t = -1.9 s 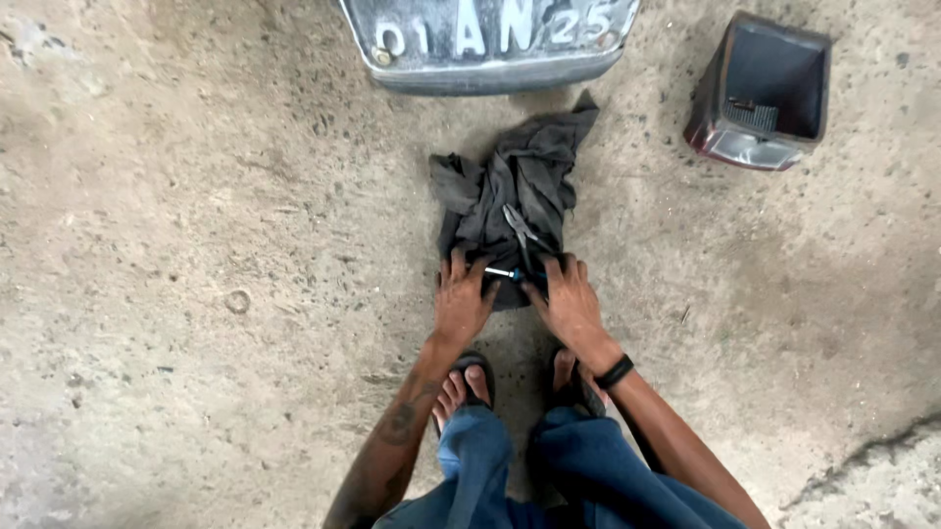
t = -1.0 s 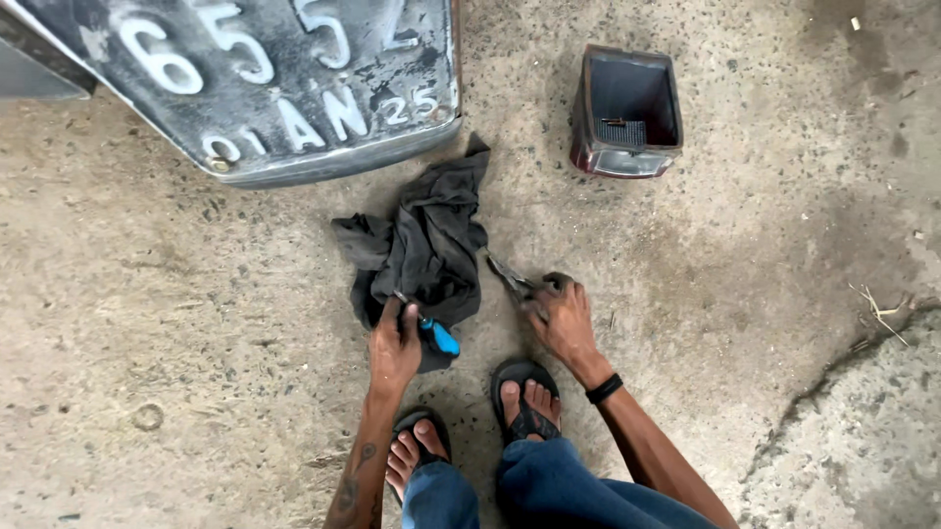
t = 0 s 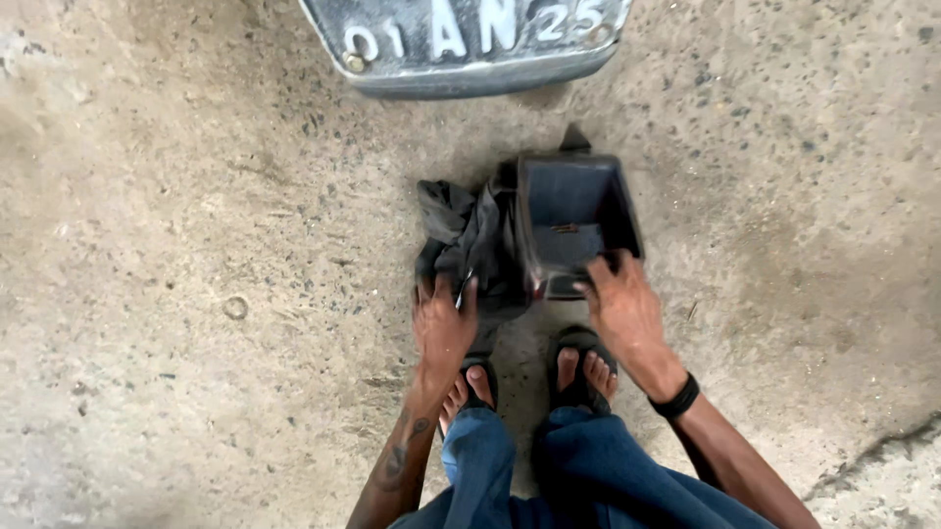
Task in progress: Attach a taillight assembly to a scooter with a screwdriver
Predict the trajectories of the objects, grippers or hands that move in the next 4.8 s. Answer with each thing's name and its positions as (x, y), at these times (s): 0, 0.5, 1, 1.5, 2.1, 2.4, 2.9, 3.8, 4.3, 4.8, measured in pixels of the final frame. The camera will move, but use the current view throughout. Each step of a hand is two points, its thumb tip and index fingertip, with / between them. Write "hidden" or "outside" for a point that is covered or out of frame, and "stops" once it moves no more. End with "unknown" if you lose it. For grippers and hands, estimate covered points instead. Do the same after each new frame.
dark red taillight cover: (576, 223) (551, 245) (554, 247) (552, 246) (554, 248) (555, 244) (486, 277) (377, 287) (472, 295) (464, 284)
dark gray rag: (473, 242) (473, 242) (473, 242) (473, 242) (473, 242) (473, 242) (473, 242) (569, 271) (574, 291) (546, 296)
blue-handled screwdriver: (463, 289) hidden hidden hidden (441, 328) stops
pair of rusty screws: (566, 229) (538, 250) (538, 250) (579, 242) (626, 233) hidden hidden hidden hidden hidden
left hand: (474, 281)/(459, 280) (491, 283)/(473, 266) (492, 300)/(485, 268) (507, 294)/(482, 264) (523, 298)/(503, 259) (552, 303)/(534, 292) (423, 259)/(481, 261) (294, 335)/(327, 299) (387, 306)/(423, 292) (440, 288)/(419, 282)
right hand: (577, 281)/(595, 272) (530, 312)/(545, 301) (513, 310)/(520, 298) (556, 259)/(553, 254) (594, 232)/(604, 223) (654, 241)/(669, 226) (638, 244)/(660, 225) (651, 291)/(644, 280) (654, 272)/(633, 262) (569, 348)/(565, 311)

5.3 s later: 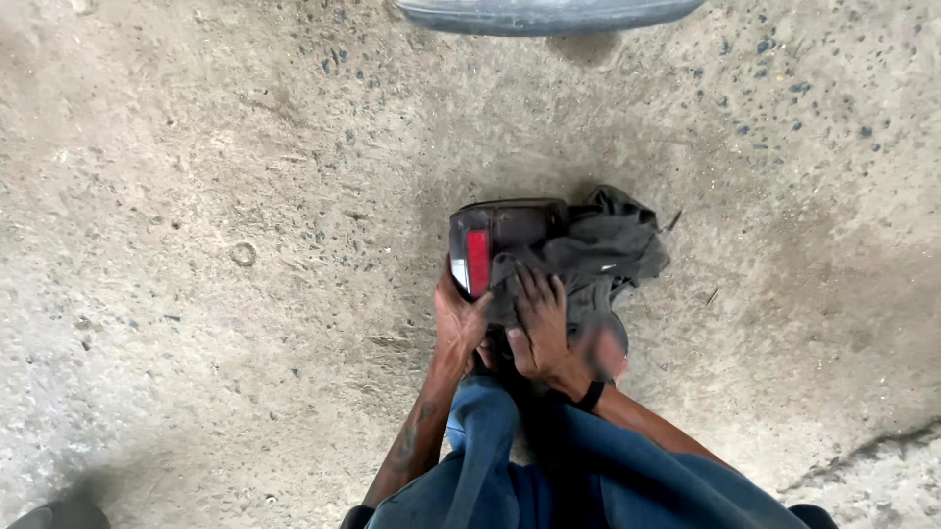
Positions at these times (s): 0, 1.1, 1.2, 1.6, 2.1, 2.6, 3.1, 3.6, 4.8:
dark red taillight cover: (504, 242) (466, 228) (472, 211) (443, 204) (525, 242) (473, 236) (398, 232) (450, 245) (453, 219)
dark gray rag: (588, 262) (569, 221) (553, 244) (555, 259) (587, 195) (577, 262) (603, 287) (560, 259) (585, 287)
left hand: (511, 283)/(467, 252) (420, 253)/(455, 240) (416, 250)/(448, 236) (396, 268)/(430, 244) (427, 254)/(480, 240) (394, 241)/(439, 220) (364, 253)/(387, 217) (462, 248)/(471, 242) (459, 293)/(428, 265)
right hand: (536, 273)/(537, 230) (526, 272)/(528, 223) (504, 321)/(507, 271) (546, 281)/(545, 257) (591, 227)/(575, 238) (618, 228)/(600, 227) (692, 320)/(731, 292) (550, 279)/(549, 205) (642, 279)/(618, 242)

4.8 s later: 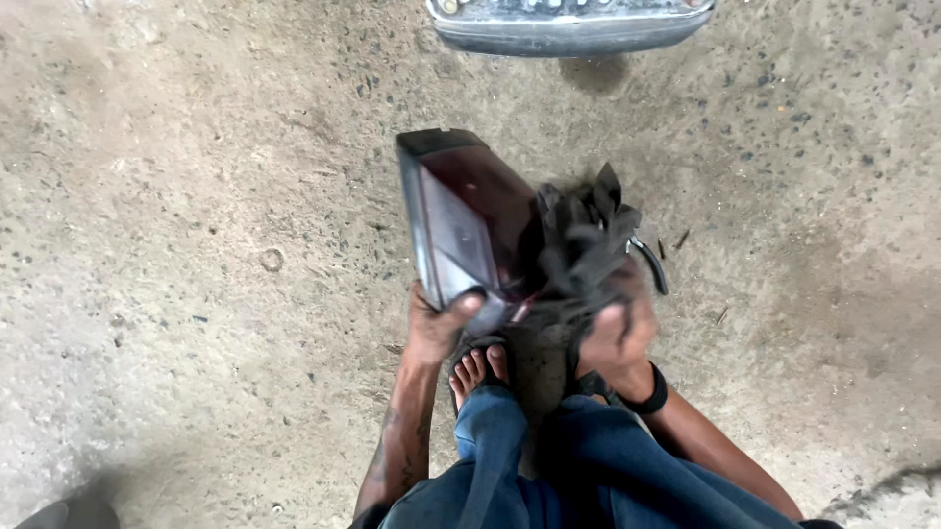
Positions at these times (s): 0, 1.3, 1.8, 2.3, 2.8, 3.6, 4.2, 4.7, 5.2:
dark red taillight cover: (470, 228) (474, 242) (528, 264) (566, 252) hidden hidden hidden hidden hidden
dark gray rag: (584, 247) (569, 240) (558, 260) stops
left hand: (474, 295)/(446, 269) (386, 249)/(423, 227) (414, 326)/(495, 277) (553, 367)/(460, 224) unknown
right hand: (644, 283)/(622, 250) (518, 268)/(517, 264) (617, 255)/(547, 231) (650, 262)/(644, 199) (814, 390)/outside unknown

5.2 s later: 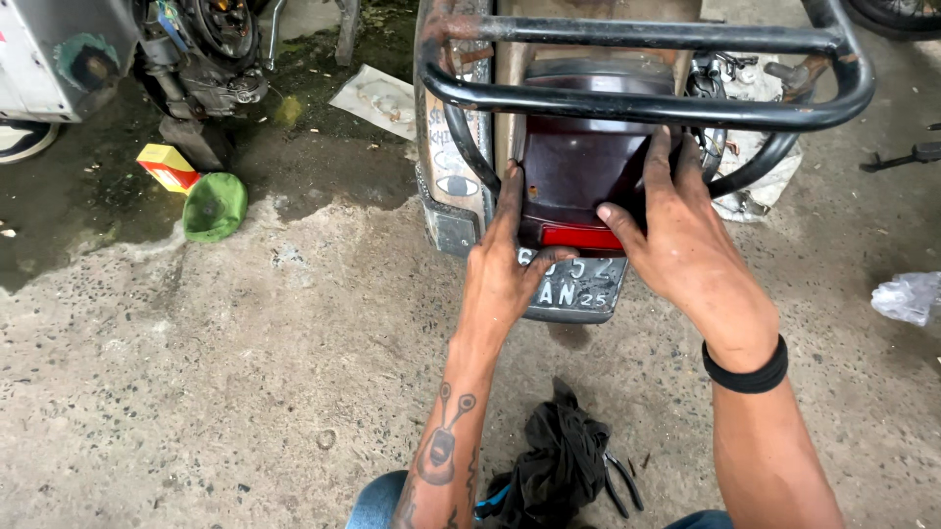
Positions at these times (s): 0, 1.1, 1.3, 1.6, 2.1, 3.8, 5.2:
dark red taillight cover: (600, 162) (590, 170) (566, 175) (565, 173) (555, 167) (581, 232) (619, 175)
left hand: (575, 254)/(511, 170) (572, 242)/(560, 228) (545, 235)/(537, 210) (562, 243)/(557, 225) (544, 234)/(551, 222) (506, 233)/(519, 215) (582, 249)/(531, 189)
right hand: (601, 208)/(663, 126) (587, 271)/(632, 129) (576, 278)/(620, 137) (570, 273)/(620, 146) (577, 264)/(631, 143) unknown

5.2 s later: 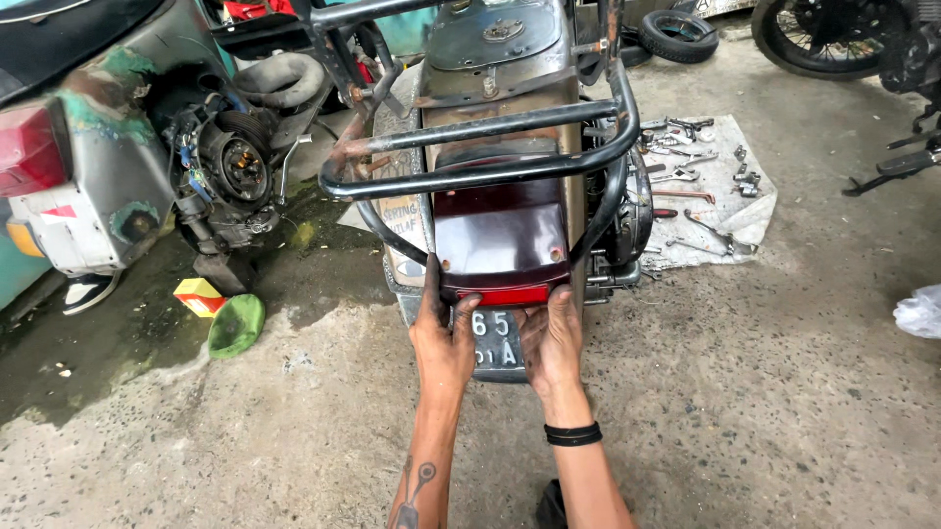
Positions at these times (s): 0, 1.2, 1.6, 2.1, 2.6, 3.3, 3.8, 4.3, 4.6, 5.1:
dark red taillight cover: (500, 231) (507, 231) (500, 226) (497, 226) (484, 234) (471, 239) (459, 230) (454, 230) (454, 239) (467, 236)
left hand: (477, 294)/(428, 253) (501, 313)/(507, 229) (513, 315)/(465, 255) (447, 287)/(452, 283) (424, 297)/(439, 299) (452, 284)/(462, 296) (449, 283)/(466, 288) (443, 285)/(466, 281) (444, 300)/(457, 288) (454, 314)/(467, 301)
right hand: (569, 283)/(545, 266) (576, 283)/(560, 268) (565, 286)/(553, 281) (522, 273)/(526, 276) (521, 291)/(504, 274) (467, 302)/(481, 283) (397, 268)/(411, 253) (400, 279)/(417, 252) (426, 188)/(458, 156) (440, 204)/(467, 169)

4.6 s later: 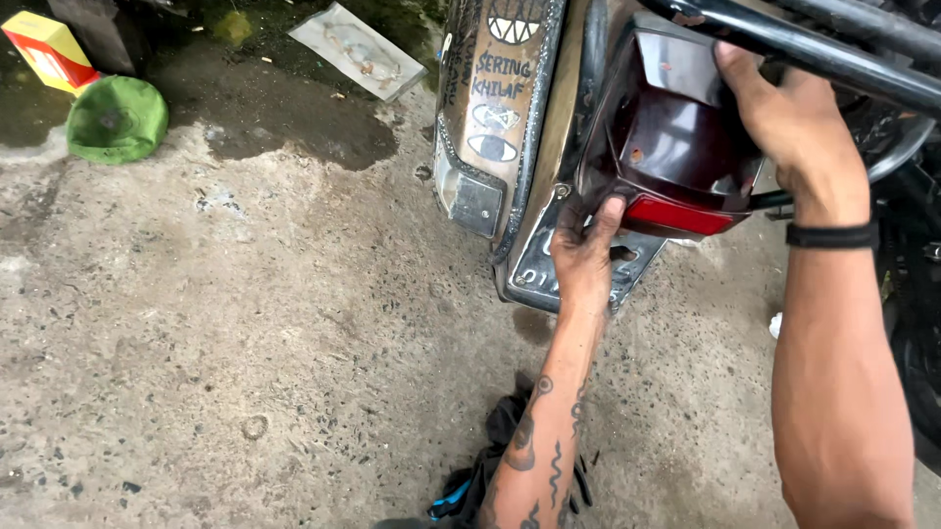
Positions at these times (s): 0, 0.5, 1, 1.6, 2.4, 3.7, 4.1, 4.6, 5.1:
dark red taillight cover: (673, 129) (682, 132) (697, 151) (704, 238) (681, 231) (707, 155) (716, 141) (723, 134) (711, 119)
left hand: (605, 201)/(600, 190) (592, 220)/(593, 209) (576, 217)/(605, 201) (562, 224)/(582, 223) (545, 205)/(560, 203) (602, 184)/(556, 192) (642, 151)/(555, 191) (681, 177)/(568, 184) (667, 202)/(584, 183)
right hand: (725, 39)/(761, 14) (704, 72)/(748, 38) (765, 82)/(807, 48) (801, 216)/(804, 206) (820, 229)/(807, 235) (870, 56)/(854, 59) (803, 40)/(800, 69) (794, 101)/(794, 90) (721, 127)/(748, 99)

